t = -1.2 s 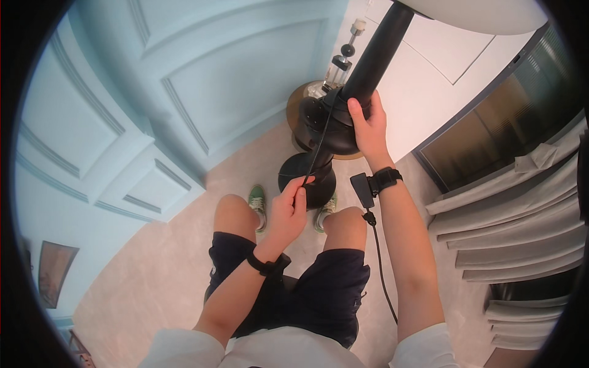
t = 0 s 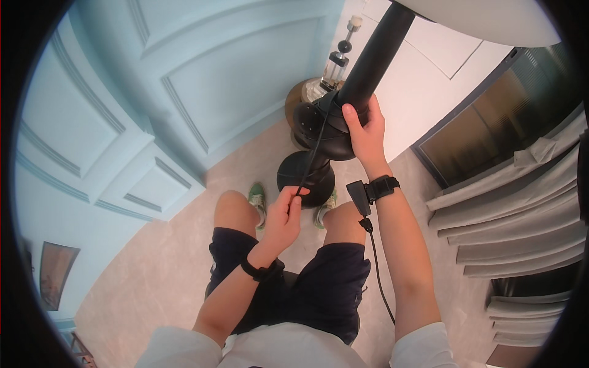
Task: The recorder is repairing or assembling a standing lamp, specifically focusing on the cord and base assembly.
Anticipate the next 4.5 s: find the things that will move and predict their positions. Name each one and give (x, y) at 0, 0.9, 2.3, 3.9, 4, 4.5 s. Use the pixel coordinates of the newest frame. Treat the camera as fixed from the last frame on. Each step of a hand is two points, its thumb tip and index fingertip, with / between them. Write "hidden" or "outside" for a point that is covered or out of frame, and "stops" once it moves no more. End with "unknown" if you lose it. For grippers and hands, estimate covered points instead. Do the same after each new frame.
black lamp power cord: (315, 154) (314, 163) (317, 170) hidden hidden (313, 86)
left hand: (298, 198)/(304, 192) (297, 200)/(303, 192) (303, 211)/(305, 210) (305, 226)/(306, 226) (306, 225)/(307, 225) (285, 79)/(289, 68)
right hand: (343, 106)/(350, 92) (345, 107)/(354, 96) (349, 100)/(354, 90) (379, 36)/(343, 46) (380, 36)/(339, 48) (380, 44)/(341, 71)

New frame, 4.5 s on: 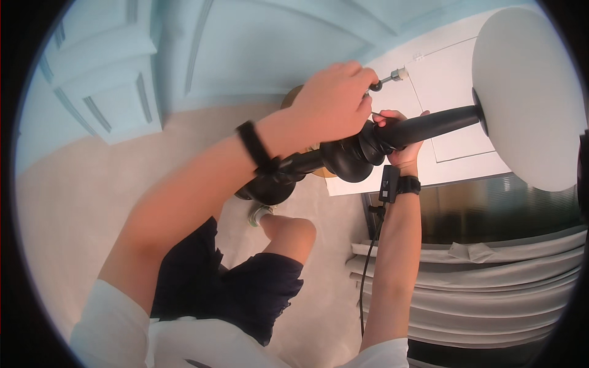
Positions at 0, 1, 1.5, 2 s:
black lamp power cord: (377, 115) (375, 132) (379, 124) (372, 119)
left hand: (361, 92)/(370, 85) (342, 158)/(360, 142) (343, 152)/(363, 141) (333, 147)/(359, 137)
right hand: (425, 113)/(381, 110) (406, 139)/(381, 120) (401, 139)/(382, 122) (402, 139)/(391, 121)

